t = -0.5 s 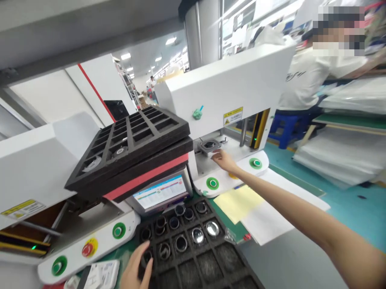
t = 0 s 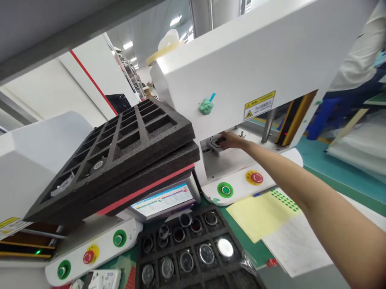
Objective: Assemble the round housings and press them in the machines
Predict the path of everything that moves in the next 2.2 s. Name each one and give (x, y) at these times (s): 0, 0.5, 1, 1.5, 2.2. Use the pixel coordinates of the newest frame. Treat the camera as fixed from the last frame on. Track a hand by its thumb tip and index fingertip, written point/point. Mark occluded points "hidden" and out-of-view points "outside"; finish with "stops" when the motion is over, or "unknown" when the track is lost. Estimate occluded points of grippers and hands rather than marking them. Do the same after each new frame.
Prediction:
round black housing: (218, 142) (279, 206) (277, 237) stops
right hand: (215, 139)/(217, 136) (273, 206)/(273, 193) (234, 245)/(228, 229) (185, 233)/(183, 223) (182, 229)/(181, 218)

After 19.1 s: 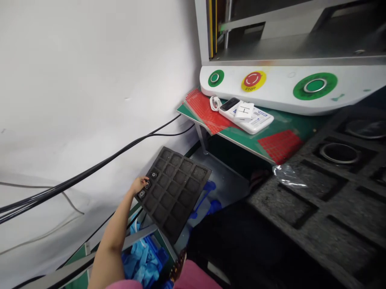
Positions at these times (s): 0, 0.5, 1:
clear plastic film: (147, 184) (150, 180) (281, 234)
left hand: (151, 180)/(149, 178) (152, 174)/(151, 174) (274, 221)/(260, 217)

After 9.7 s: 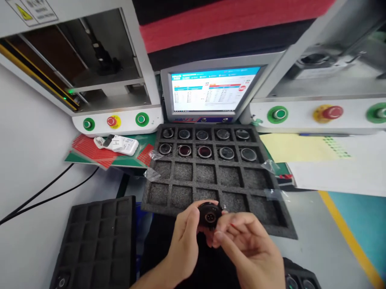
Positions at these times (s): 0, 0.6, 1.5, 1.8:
round black housing: (209, 216) (218, 221) (221, 223) (223, 225)
left hand: (199, 204)/(219, 205) (208, 234)/(215, 207) (213, 240)/(218, 209) (219, 248)/(218, 208)
right hand: (215, 229)/(227, 230) (219, 228)/(233, 233) (223, 232)/(239, 240) (225, 234)/(242, 243)

